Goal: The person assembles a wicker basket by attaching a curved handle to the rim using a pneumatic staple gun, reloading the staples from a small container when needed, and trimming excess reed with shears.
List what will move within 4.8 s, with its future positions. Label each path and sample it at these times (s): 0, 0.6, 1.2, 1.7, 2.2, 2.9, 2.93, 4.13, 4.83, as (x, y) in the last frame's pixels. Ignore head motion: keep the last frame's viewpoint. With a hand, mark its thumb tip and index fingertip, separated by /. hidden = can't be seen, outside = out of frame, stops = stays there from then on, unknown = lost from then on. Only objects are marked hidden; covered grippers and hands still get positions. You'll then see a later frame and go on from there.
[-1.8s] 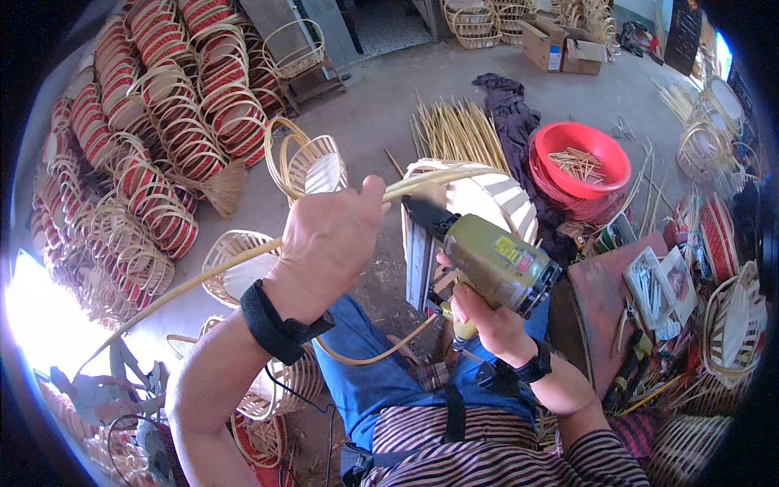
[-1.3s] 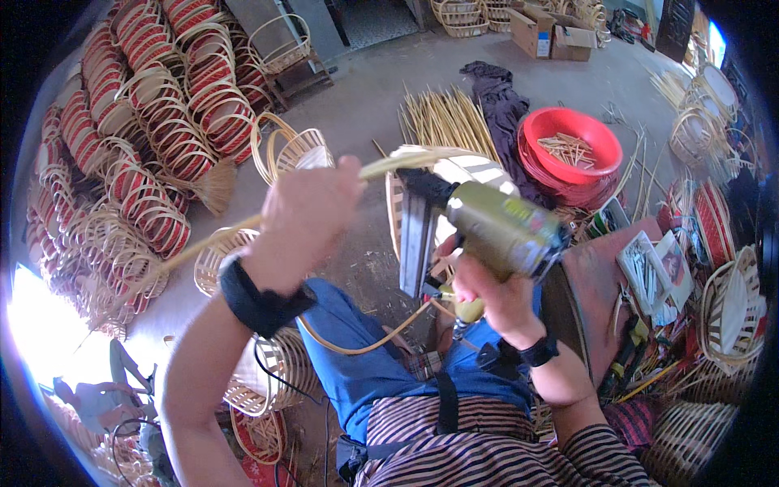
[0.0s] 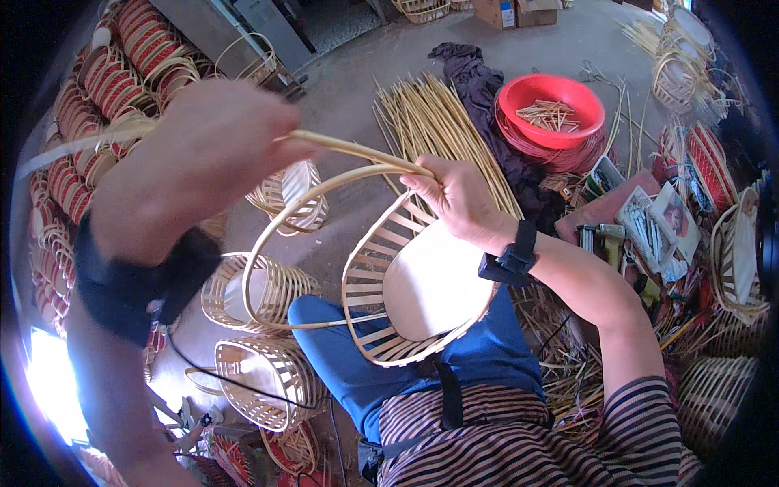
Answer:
oval wicker basket with white base: (420, 280) (419, 273) (426, 272) (388, 249) (391, 283) (380, 303) (380, 303) (373, 309) (377, 298)
curved reed handle: (353, 152) (371, 179) (385, 175) (313, 168) (329, 213) (311, 216) (311, 215) (325, 232) (349, 198)
long straight reed stick: hidden hidden hidden hidden hidden hidden hidden (478, 221) (516, 135)
left hand: (322, 154)/(296, 139) (326, 201)/(321, 162) (382, 181)/(378, 161) (270, 229)/(265, 217) (307, 310)/(298, 299) (277, 246)/(280, 214) (275, 244)/(279, 213) (209, 286)/(209, 258) (292, 237)/(295, 212)
right hand: (411, 170)/(432, 178) (421, 178)/(444, 178) (409, 169)/(427, 151) (368, 146)/(391, 135) (376, 190)/(393, 179) (330, 213)/(354, 195) (328, 212)/(352, 194) (521, 306)/(522, 296) (553, 252)/(546, 247)

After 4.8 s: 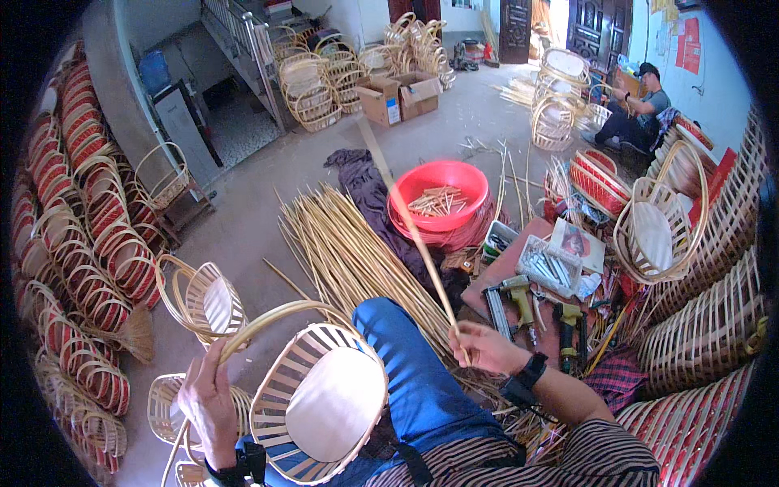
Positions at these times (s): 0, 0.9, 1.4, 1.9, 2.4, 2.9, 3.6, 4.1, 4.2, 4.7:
oval wicker basket with white base: (320, 402) (316, 410) (354, 405) (352, 405) (355, 406) (330, 399) (339, 387) (333, 400) (332, 397) (329, 404)
curved reed handle: (274, 315) (267, 328) (293, 317) (294, 318) (296, 315) (283, 311) (291, 295) (285, 310) (289, 305) (299, 300)
olive-green pneumatic staple gun: (514, 302) (514, 302) hidden hidden hidden hidden (521, 299) (508, 285) (507, 278) (373, 350)
long straight reed stick: (411, 231) hidden hidden (507, 218) (450, 220) hidden hidden hidden hidden hidden
left hand: (228, 356)/(227, 333) (260, 345)/(256, 323) (307, 300)/(301, 301) (308, 299)/(303, 297) (304, 300)/(299, 297) (272, 327)/(271, 301) (246, 332)/(245, 309) (268, 328)/(264, 307) (274, 321)/(271, 301) (288, 311)/(284, 292)
right hand: (470, 321)/(462, 320) (470, 205)/(466, 207) (354, 311)/(353, 311) (381, 317)/(380, 317) (397, 314)/(396, 314) (480, 314)/(478, 313) (533, 298)/(539, 291) (514, 281)/(513, 270) (511, 282)/(509, 277) (397, 347)/(382, 328)

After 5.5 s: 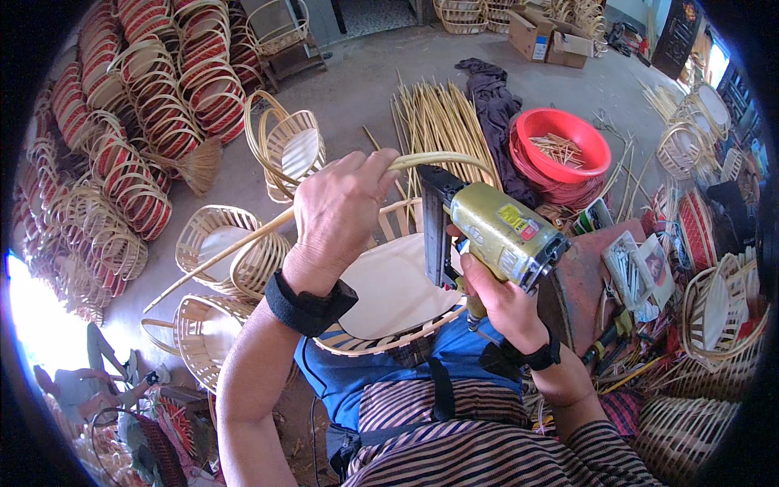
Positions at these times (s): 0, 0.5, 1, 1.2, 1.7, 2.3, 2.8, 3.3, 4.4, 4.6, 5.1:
oval wicker basket with white base: (389, 280) (389, 282) (379, 281) (380, 281) (379, 283) (398, 279) (399, 275) (388, 293) (381, 292) (371, 299) (379, 300)
curved reed handle: (411, 159) (412, 159) (383, 153) (402, 155) (402, 154) (403, 124) (367, 135) (354, 157) (318, 173) (324, 189) (360, 166)
olive-green pneumatic staple gun: (484, 231) (485, 232) (494, 224) (472, 242) (465, 246) (421, 269) (441, 269) stops
left hand: (400, 164)/(398, 149) (398, 166)/(393, 149) (301, 204)/(301, 167) (335, 199)/(331, 163) (347, 192)/(340, 158) (375, 137)/(364, 106) (344, 163)/(334, 152) (314, 201)/(310, 186) (320, 239)/(330, 248) (334, 304)/(346, 264) (382, 220)/(369, 220)
right hand: (470, 260)/(470, 238) (467, 260)/(466, 236) (481, 236)/(476, 211) (461, 261)/(453, 225) (457, 267)/(445, 235) (442, 266)/(437, 249) (374, 157)/(368, 86) (347, 200)/(348, 126) (323, 230)/(347, 174) (324, 244)/(349, 186) (361, 230)/(355, 182)

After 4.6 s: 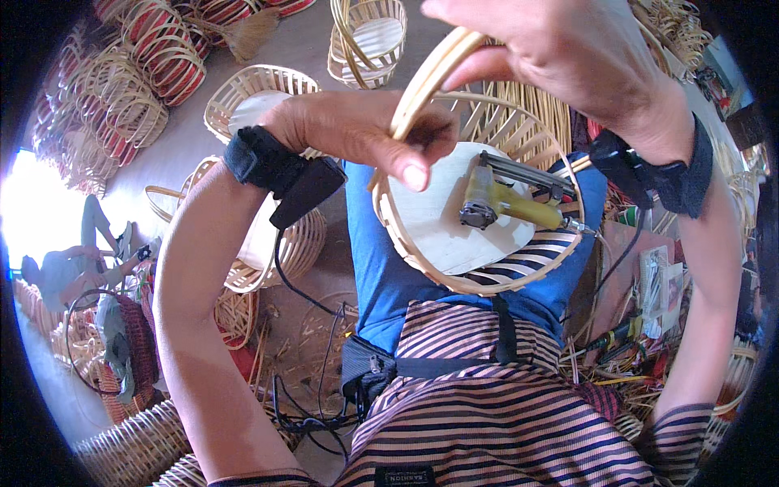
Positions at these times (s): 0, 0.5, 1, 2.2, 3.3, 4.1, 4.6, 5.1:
oval wicker basket with white base: (475, 197) (464, 204) (465, 208) (477, 186) (499, 193) (497, 198) (449, 178) (461, 181)
curved reed handle: (460, 43) (501, 41) (501, 19) (540, 42) (576, 43) (576, 34) outside outside
olive-green pneumatic staple gun: (505, 195) (505, 195) (505, 195) (478, 200) (590, 201) (578, 205) (612, 250) (606, 273)
left hand: (435, 189)/(429, 150) (496, 112)/(469, 110) (489, 89)/(463, 91) (401, 109)/(389, 116) (495, 102)/(470, 106) (485, 99)/(457, 100) (328, 138)/(333, 137) (339, 134)/(371, 119)
right hand: (446, 105)/(495, 52) (489, 108)/(501, 51) (491, 89)/(495, 33) (471, 184)/(461, 151) (580, 234)/(608, 156) (587, 238)/(600, 160) (622, 247)/(622, 240) (618, 259)/(617, 261)

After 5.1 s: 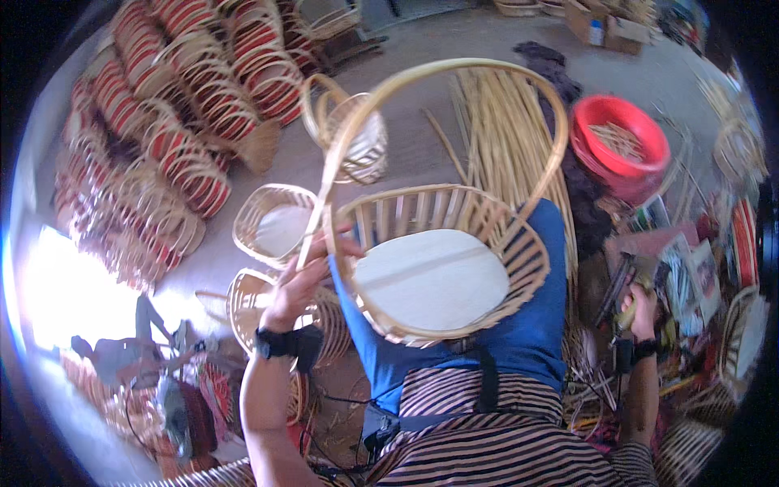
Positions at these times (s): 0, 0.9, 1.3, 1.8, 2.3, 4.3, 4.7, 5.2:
oval wicker basket with white base: (436, 265) (459, 266) (457, 264) (456, 265) (452, 266) (402, 238) (406, 229) (408, 192)
curved reed handle: (444, 65) (485, 87) (487, 83) (485, 81) (479, 78) (420, 137) (416, 129) (406, 131)
olive-green pneumatic staple gun: (631, 290) (593, 284) (542, 303) (534, 307) (525, 312) (581, 247) (569, 248) (549, 240)
left hand: (330, 254)/(355, 233) (427, 260)/(419, 231) (439, 245)/(417, 228) (441, 241)/(419, 229) (435, 241)/(412, 230) (381, 279)/(376, 247) (392, 230)/(393, 222) (489, 255)/(521, 279)
right hand: (635, 272)/(636, 274) (586, 306)/(583, 264) (539, 317)/(532, 254) (531, 311)/(518, 249) (521, 307)/(513, 252) (604, 237)/(589, 224) (594, 235)/(577, 221) (574, 225)/(553, 214)

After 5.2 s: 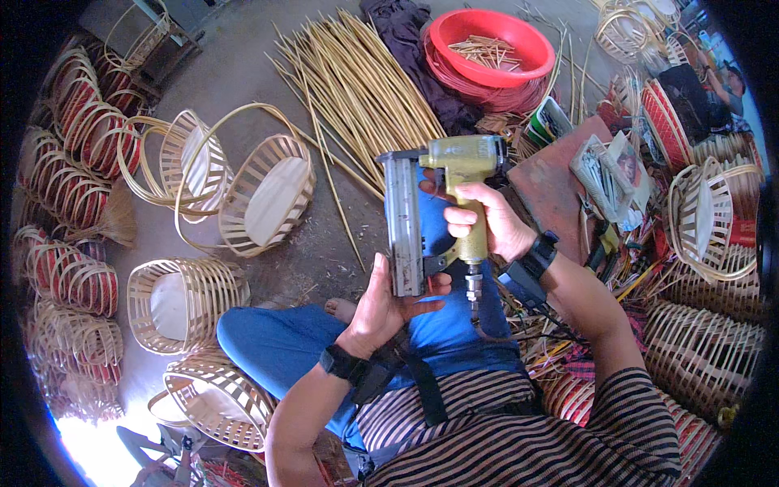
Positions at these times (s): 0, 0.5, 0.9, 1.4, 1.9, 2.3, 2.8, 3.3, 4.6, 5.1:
olive-green pneumatic staple gun: (444, 201) (434, 205) (402, 201) (361, 208) (358, 211) (373, 207) (422, 208) (442, 211) (424, 202) (399, 202)
silver strip of staples: hidden hidden hidden (572, 179) (574, 175) (586, 175) (509, 170) (419, 183) (392, 187) hidden
left hand: (380, 245)/(428, 249) (390, 284)/(419, 290) (387, 297)/(398, 315) (366, 304)/(375, 326) (371, 311)/(377, 332) (377, 310)/(382, 330) (415, 300)/(425, 330) (446, 294)/(453, 314) (414, 295)/(425, 323) (400, 295)/(408, 323)
right hand: (469, 176)/(440, 168) (454, 178)/(433, 172) (511, 174)/(502, 181) (582, 180)/(578, 176) (580, 179)/(582, 176) (588, 177)/(591, 176) (527, 173)/(529, 169) (430, 185)/(443, 174) (415, 193)/(414, 182) (472, 172)/(479, 165)

